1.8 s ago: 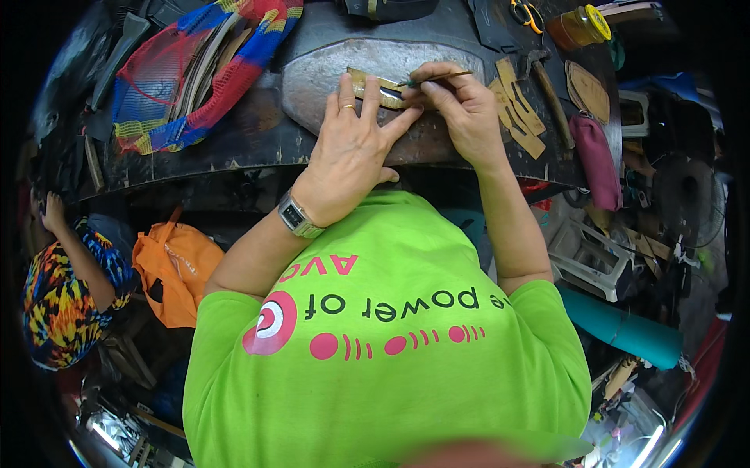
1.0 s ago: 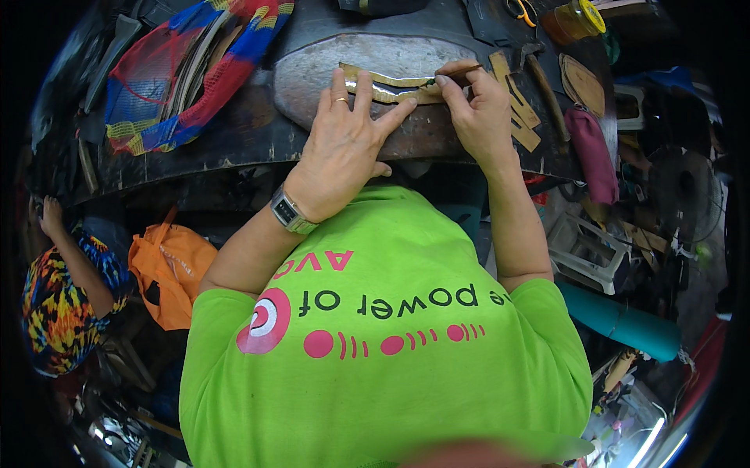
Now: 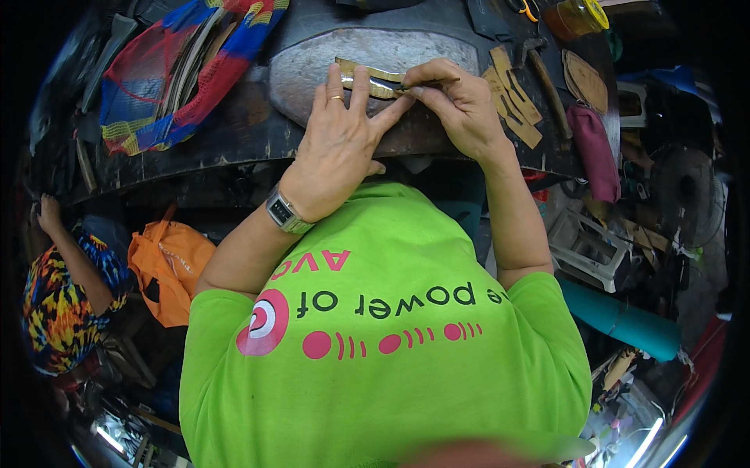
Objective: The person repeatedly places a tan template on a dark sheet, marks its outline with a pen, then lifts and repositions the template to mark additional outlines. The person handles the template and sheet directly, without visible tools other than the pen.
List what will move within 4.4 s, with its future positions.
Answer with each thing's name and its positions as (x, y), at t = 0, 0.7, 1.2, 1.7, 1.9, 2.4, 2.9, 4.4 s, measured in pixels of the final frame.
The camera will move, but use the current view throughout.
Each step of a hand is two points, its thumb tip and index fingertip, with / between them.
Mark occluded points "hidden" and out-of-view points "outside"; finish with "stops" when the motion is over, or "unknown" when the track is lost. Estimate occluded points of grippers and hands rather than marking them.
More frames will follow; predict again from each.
tan slotted template: (386, 82) (392, 83) (382, 82) (388, 82) (390, 81) (395, 84) (409, 73) (525, 20)
thin marking pen: (427, 83) (451, 65) (398, 56) (427, 81) (440, 70) (467, 61) hidden (529, 47)
dark curved sheet piece: (386, 82) (395, 83) (392, 82) (389, 82) (391, 81) (396, 84) (412, 78) (484, 14)
left hand: (374, 160)/(411, 94) (373, 158)/(412, 93) (372, 155)/(408, 94) (373, 156)/(411, 92) (371, 160)/(413, 92) (372, 161)/(412, 92) (372, 118)/(371, 43) (394, 93)/(406, 77)
right hand: (417, 86)/(409, 78) (436, 68)/(433, 63) (388, 64)/(383, 56) (413, 87)/(408, 78) (424, 77)/(420, 71) (449, 67)/(433, 59) (446, 81)/(444, 67) (533, 54)/(535, 44)

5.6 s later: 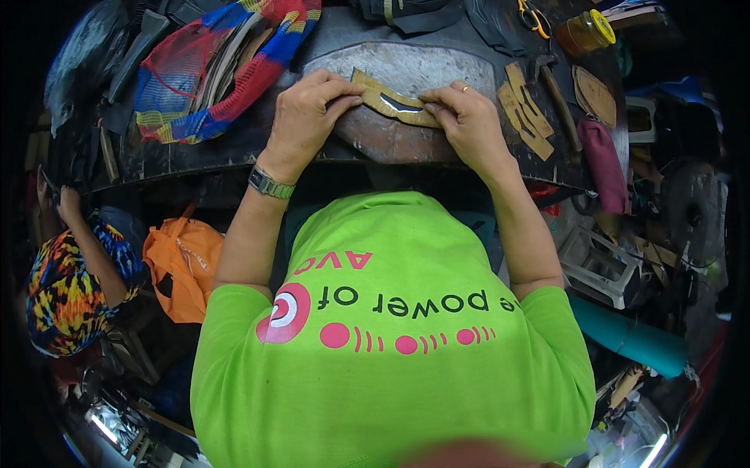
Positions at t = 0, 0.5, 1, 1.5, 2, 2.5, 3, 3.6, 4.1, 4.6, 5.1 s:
tan slotted template: (395, 104) (394, 96) (396, 95) (401, 99) (397, 97) (399, 109) (398, 118) stops
dark curved sheet piece: (397, 105) (393, 97) (396, 95) (402, 98) (397, 94) (399, 107) (399, 117) (395, 119) stops
left hand: (354, 99)/(355, 86) (354, 92)/(360, 74) (358, 86)/(368, 73) (360, 86)/(368, 73) (354, 85)/(362, 73) (354, 98)/(361, 87) (347, 109)/(354, 96) (342, 116)/(353, 102) (369, 190)/(390, 128) (371, 196)/(403, 136) (371, 196)/(406, 135)
right hand: (432, 107)/(426, 96) (427, 96)/(427, 87) (426, 92)/(427, 84) (437, 121)/(433, 91) (429, 117)/(425, 84) (439, 126)/(432, 97) (440, 136)/(433, 105) (440, 139)/(431, 108) stops

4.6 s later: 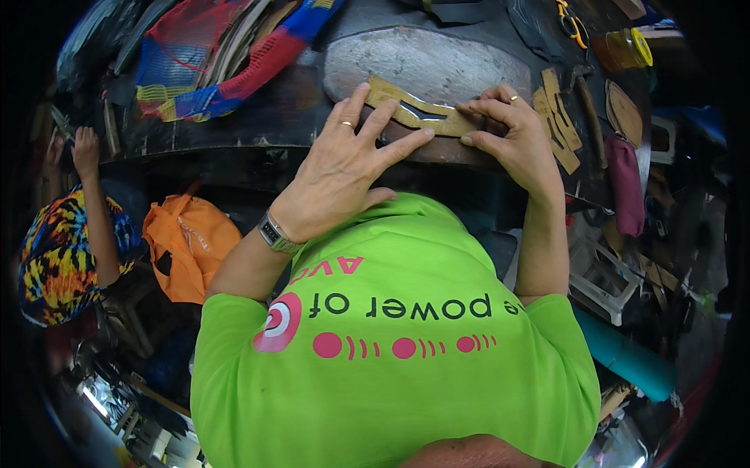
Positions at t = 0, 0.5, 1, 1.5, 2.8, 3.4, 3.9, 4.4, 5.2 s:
thin marking pen: hidden hidden hidden (469, 98) (469, 96) (454, 107) (477, 111) (462, 90) (467, 96)
right hand: (468, 140)/(464, 106) (467, 140)/(464, 108) (475, 132)/(470, 107) (464, 96)/(445, 85) (445, 101)/(444, 94) (438, 113)/(431, 103) (461, 114)/(456, 105) (442, 99)/(439, 90) (445, 106)/(441, 96)

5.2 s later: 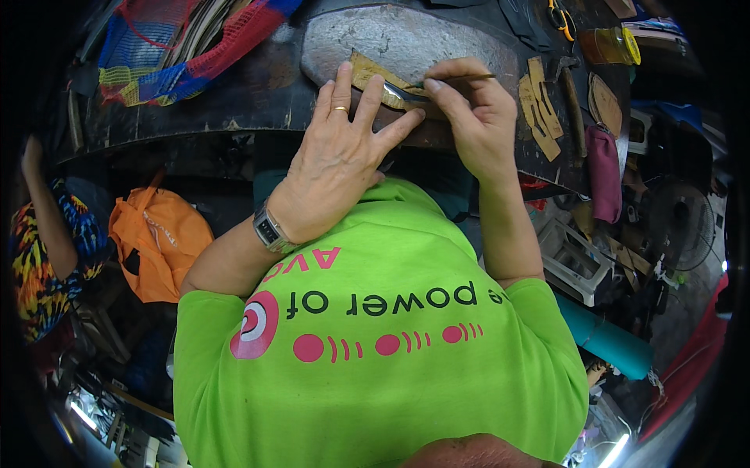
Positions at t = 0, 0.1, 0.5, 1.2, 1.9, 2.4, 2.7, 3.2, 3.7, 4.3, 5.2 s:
tan slotted template: (401, 91) (397, 91) (397, 90) (398, 92) (406, 96) (506, 12) outside (510, 8) (424, 76) (408, 95) (415, 98)
thin marking pen: (455, 80) (439, 78) (447, 82) (453, 92) hidden hidden hidden hidden hidden hidden hidden
dark curved sheet piece: (404, 94) (400, 92) (401, 92) (401, 93) (417, 96) (560, 18) (521, 3) (540, 25) stops
dark curved sheet piece: hidden hidden hidden hidden hidden hidden hidden (470, 11) (405, 99) (410, 96) (416, 99)
left hand: (375, 168)/(421, 112) (375, 167)/(420, 111) (374, 168)/(420, 111) (376, 167)/(422, 111) (370, 170)/(418, 110) (390, 77)/(405, 35) (444, 16)/outside (442, 10)/(441, 5) (359, 89)/(365, 74) (364, 89)/(370, 73) (361, 95)/(379, 75)
right hand: (431, 89)/(427, 77) (420, 84)/(415, 74) (422, 86)/(418, 76) (435, 99)/(429, 91) (474, 98)/(459, 76) (514, 53)/(515, 47) (505, 14)/(509, 12) (526, 20)/(530, 23) (462, 82)/(456, 66) (443, 103)/(436, 84) (451, 105)/(439, 87)

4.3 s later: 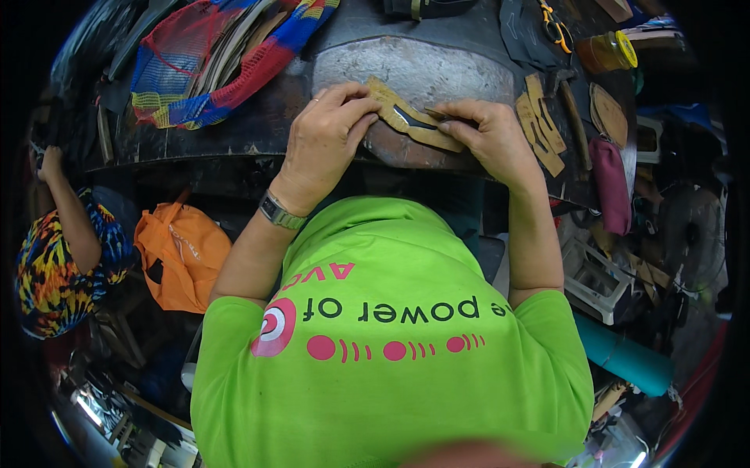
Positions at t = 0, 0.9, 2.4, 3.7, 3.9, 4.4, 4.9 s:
left hand: (370, 117)/(374, 102) (367, 122)/(382, 103) (372, 128)/(390, 112) (394, 192)/(437, 139) (394, 189)/(436, 138) (392, 186)/(436, 138) (391, 174)/(435, 140)
right hand: (445, 126)/(438, 108) (453, 128)/(441, 111) (470, 148)/(468, 120) (473, 148)/(463, 110) (472, 155)/(471, 90) (485, 119)/(477, 98) (489, 96)/(457, 88)

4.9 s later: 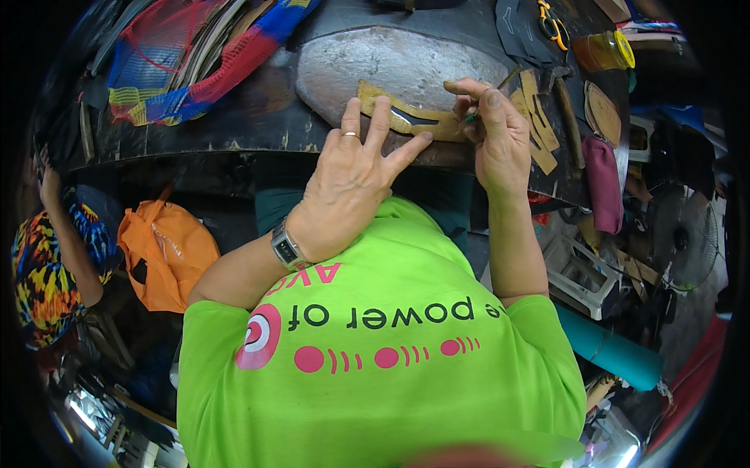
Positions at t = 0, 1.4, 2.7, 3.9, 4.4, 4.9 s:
tan slotted template: (412, 118) (409, 117) (411, 119) (420, 131) (501, 19) (534, 34)
thin marking pen: (492, 97) (470, 106) (475, 120) hidden hidden (566, 62)
dark curved sheet piece: (414, 119) (410, 119) (413, 120) (430, 133) (505, 23) (517, 28)
left hand: (379, 170)/(426, 135) (380, 163)/(427, 132) (378, 164)/(424, 131) (385, 183)/(429, 113) (413, 45)/(423, 25) outside
right hand: (484, 91)/(450, 82) (449, 112)/(446, 103) (460, 122)/(453, 114) (449, 144)/(453, 124) (502, 37)/(509, 37) (544, 48)/(545, 49)

